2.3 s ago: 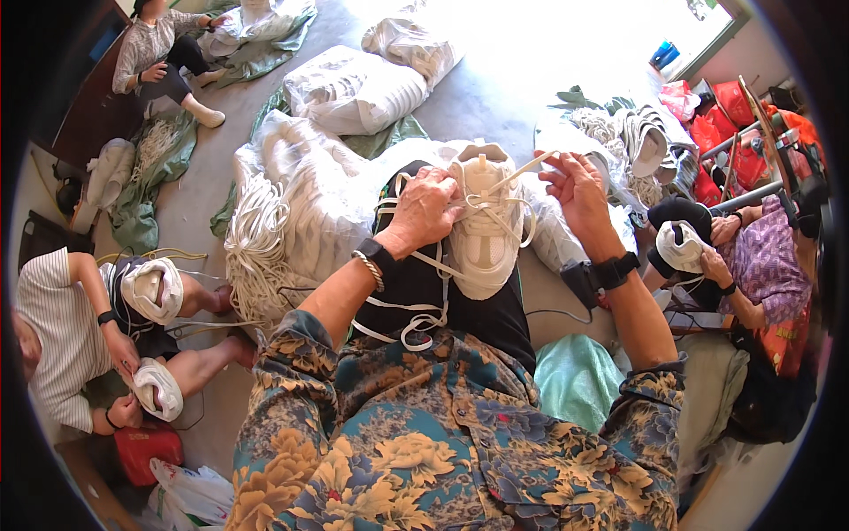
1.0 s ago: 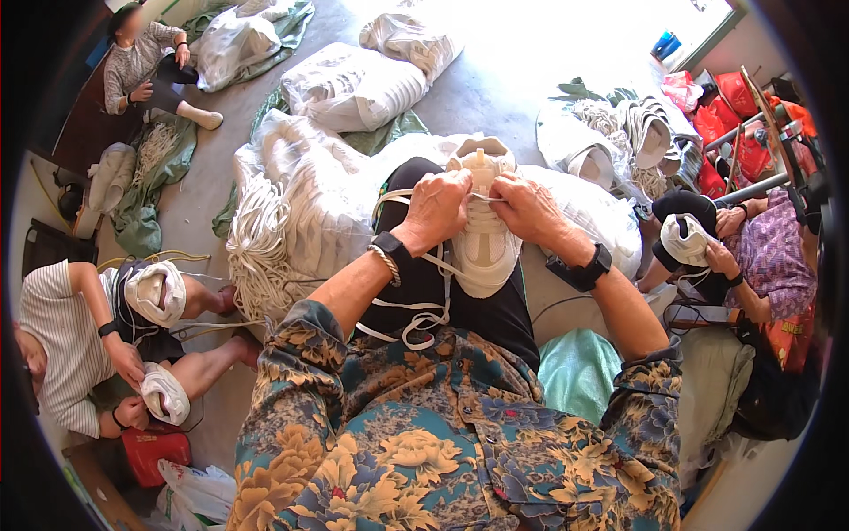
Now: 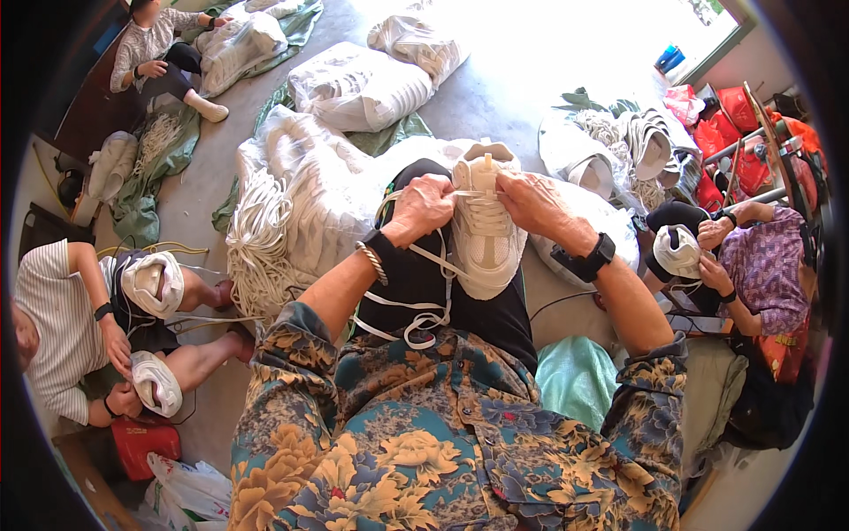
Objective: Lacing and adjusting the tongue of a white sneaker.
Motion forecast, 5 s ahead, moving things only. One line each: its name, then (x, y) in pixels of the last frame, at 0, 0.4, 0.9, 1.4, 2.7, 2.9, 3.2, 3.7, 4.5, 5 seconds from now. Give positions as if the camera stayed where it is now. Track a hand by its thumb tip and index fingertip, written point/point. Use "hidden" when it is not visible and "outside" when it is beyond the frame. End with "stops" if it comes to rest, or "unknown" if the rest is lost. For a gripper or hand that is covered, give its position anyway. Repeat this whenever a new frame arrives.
white shoelace: (479, 198) (483, 196) (492, 198) (473, 200) (471, 208) (471, 208) (465, 211) (495, 201) (502, 208) (482, 193)
left hand: (448, 191)/(447, 197) (432, 185)/(429, 191) (370, 165)/(381, 165) (226, 278)/(227, 282) (461, 191)/(457, 194) (460, 192)/(458, 183) (452, 190)/(471, 170) (498, 178)/(500, 181) (496, 183)/(495, 191) (435, 165)/(429, 167)
right hand: (502, 192)/(506, 188) (542, 184)/(540, 179) (704, 262)/(703, 262) (529, 193)/(523, 198) (473, 182)/(471, 179) (474, 191)/(470, 187) (474, 190)/(467, 182) (523, 172)/(521, 167) (521, 195)/(512, 184) (516, 194)/(514, 184)

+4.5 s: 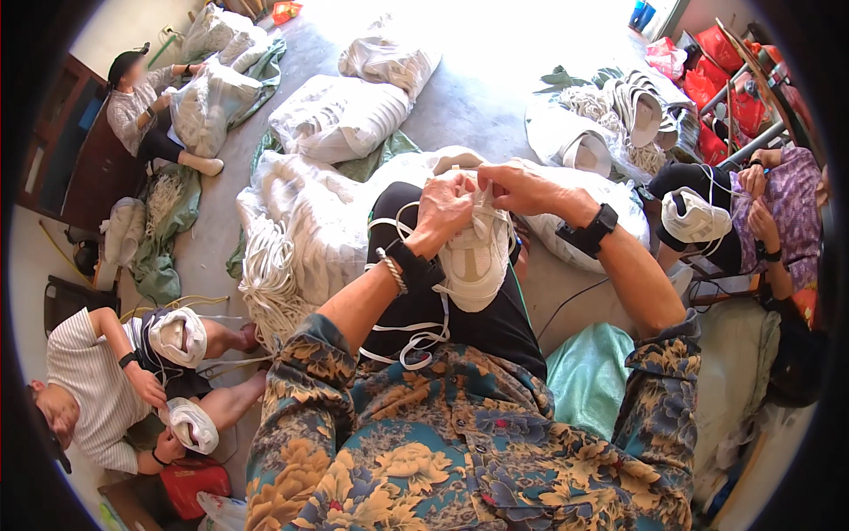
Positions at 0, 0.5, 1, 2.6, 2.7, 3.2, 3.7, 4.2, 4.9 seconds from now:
white shoelace: (482, 212) (458, 202) (406, 207) (467, 192) (468, 192) (465, 194) (461, 199) (461, 198) (472, 193)
left hand: (470, 189)/(471, 197) (407, 184)/(403, 187) (343, 200)/(346, 202) (427, 205)/(428, 194) (426, 205)/(427, 195) (419, 203)/(420, 213) (421, 204)/(421, 214) (425, 205)/(425, 213) (475, 220)/(469, 223)
right hand: (498, 196)/(487, 186) (492, 196)/(488, 186) (441, 207)/(440, 204) (532, 149)/(538, 150) (530, 151)/(536, 150) (525, 163)/(523, 167) (499, 201)/(499, 195) (496, 192)/(497, 182) (499, 185)/(494, 184)

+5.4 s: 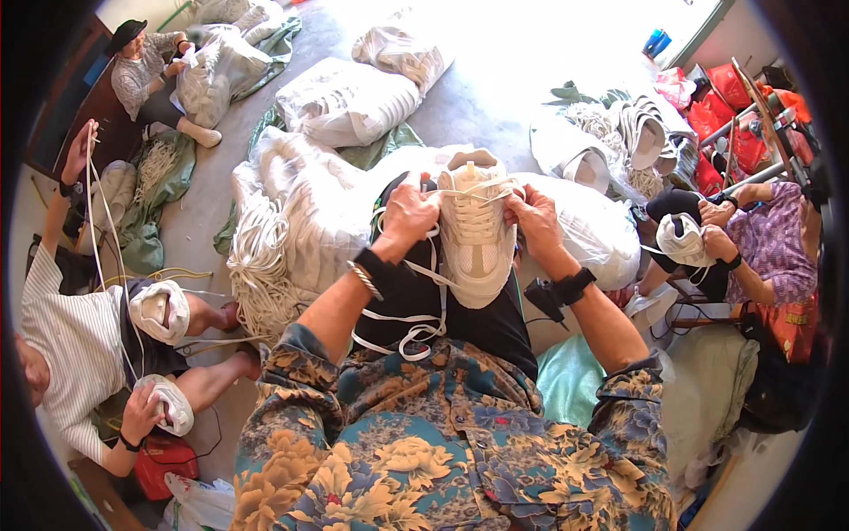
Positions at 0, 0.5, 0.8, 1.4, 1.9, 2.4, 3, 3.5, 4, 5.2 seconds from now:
white shoelace: (476, 196) (471, 196) (470, 196) (471, 193) (485, 201) (482, 203) (473, 205) (474, 205) (455, 211) (462, 202)
left hand: (441, 192)/(431, 180) (425, 191)/(422, 211) (428, 195)/(424, 213) (395, 167)/(381, 142) (440, 191)/(444, 189) (436, 190)/(437, 199) (438, 195)/(438, 200) (447, 187)/(444, 190) (430, 194)/(441, 181) (526, 235)/(522, 238)
right hand: (505, 196)/(504, 199) (501, 194)/(498, 194) (498, 198)/(496, 195) (569, 172)/(564, 175) (704, 231)/(698, 226) (654, 229)/(646, 220) (503, 192)/(500, 195) (498, 183)/(495, 172) (456, 190)/(453, 185) (503, 190)/(489, 181)

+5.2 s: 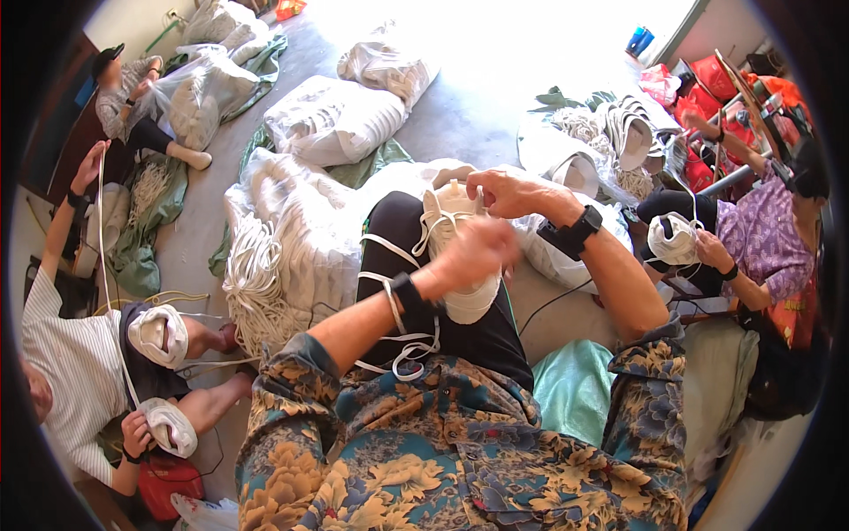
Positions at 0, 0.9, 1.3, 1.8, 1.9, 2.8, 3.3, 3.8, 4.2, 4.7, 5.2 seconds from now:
white shoelace: (448, 219) (476, 206) (464, 208) (462, 209) (458, 207) (468, 212) (455, 212) (451, 220) (452, 212) (469, 211) (468, 216)
left hand: (513, 249)/(510, 252) (354, 197)/(354, 201) (364, 177)/(371, 175) (271, 227)/(276, 226) (261, 231)/(264, 229) (426, 206)/(429, 214) (426, 208)/(426, 216) (419, 206)/(424, 207) (417, 195)/(416, 184) (431, 180)/(435, 174) (462, 193)/(462, 192)
right hand: (490, 204)/(475, 197) (402, 232)/(403, 223) (565, 127)/(552, 129) (557, 130)/(542, 132) (576, 126)/(563, 126) (602, 169)/(592, 169) (464, 190)/(461, 185) (446, 201)/(444, 198) (467, 183)/(465, 178) (537, 170)/(528, 169) (488, 201)/(485, 205)

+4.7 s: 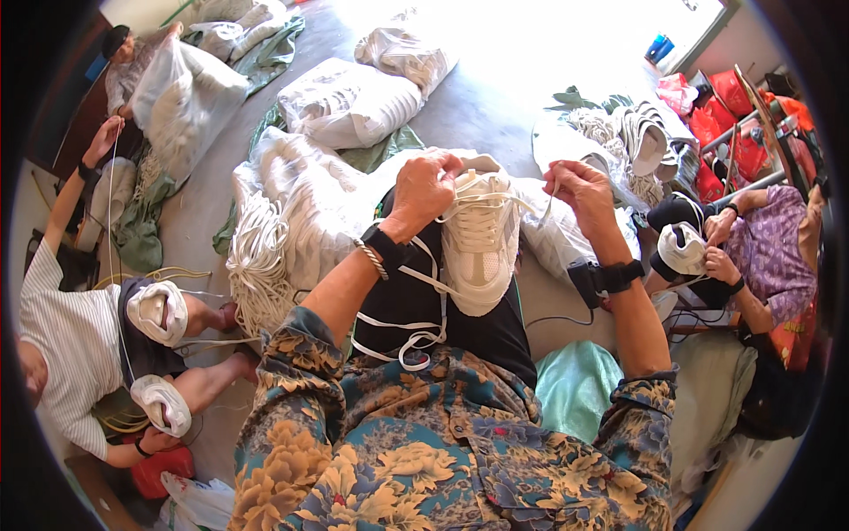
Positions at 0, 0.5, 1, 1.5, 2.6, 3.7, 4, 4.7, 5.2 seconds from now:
white sneaker: (480, 240) (480, 244) (478, 243) (478, 242) (478, 238) (481, 238) (491, 237) (579, 201) (553, 228)
white sneaker: hidden hidden hidden hidden hidden hidden hidden (505, 242) (378, 137)
white shoelace: (486, 203) (483, 208) (479, 212) (481, 204) (471, 203) (472, 203) (481, 206) (609, 169) (575, 205)
white shoelace: (419, 335) (419, 335) (419, 335) (419, 335) (419, 335) (419, 335) (415, 275) (459, 271) (393, 226)
left hand: (451, 169)/(454, 164) (480, 184)/(480, 184) (482, 185)/(485, 182) (463, 178)/(462, 178) (418, 211)/(420, 217) (405, 216)/(407, 225) (411, 208)/(416, 215) (494, 214)/(480, 201) (342, 138)/(325, 136)
right hand: (557, 168)/(548, 165) (506, 195)/(501, 198) (499, 192)/(504, 195) (500, 192)/(490, 182) (514, 215)/(508, 224) (513, 161)/(514, 166) (499, 164)/(488, 155) (578, 170)/(574, 150) (571, 176)/(566, 158)

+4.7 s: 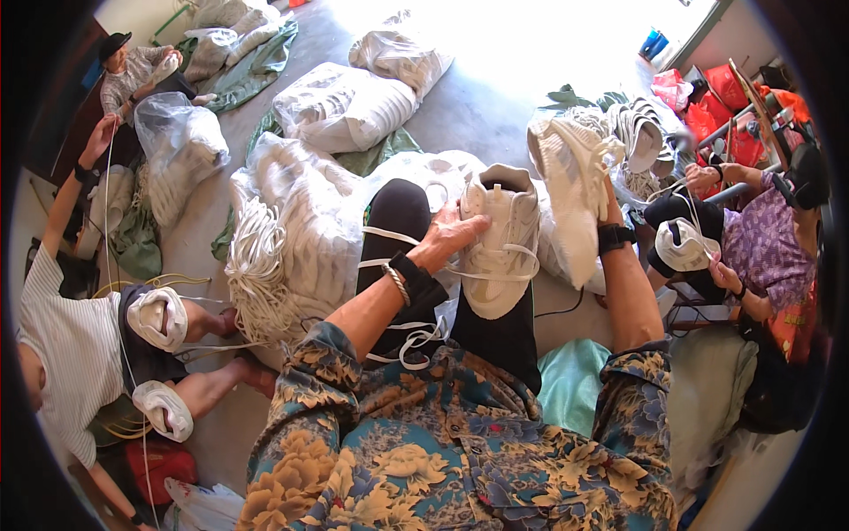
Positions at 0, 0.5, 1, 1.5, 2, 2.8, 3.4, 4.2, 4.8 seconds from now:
white sneaker: (572, 199) (546, 227) (515, 258) (507, 296) (509, 294) (513, 298) hidden hidden hidden
white sneaker: (499, 242) (370, 141) (469, 214) (500, 218) (501, 219) (517, 216) (504, 233) (496, 227) (478, 240)
white shoelace: (601, 166) (568, 203) (527, 230) hidden hidden hidden hidden hidden hidden
white shoelace: (454, 272) (386, 228) (415, 334) (418, 327) (463, 271) (452, 274) (466, 263) (460, 235) (455, 282)
left hand: (487, 214)/(473, 202) (334, 143)/(318, 142) (437, 180)/(422, 169) (481, 190)/(451, 177) (466, 284)/(465, 292) (435, 301)/(441, 292) (477, 292)/(463, 257) (491, 270)/(473, 254) (463, 309)/(448, 337)
right hand: (571, 169)/(566, 149) (564, 175)/(559, 157) (527, 163)/(509, 168) (512, 151)/(515, 138) (536, 156)/(541, 143) (552, 146)/(548, 132) (536, 165)/(524, 157) (512, 149)/(511, 142) (459, 182)/(459, 165)

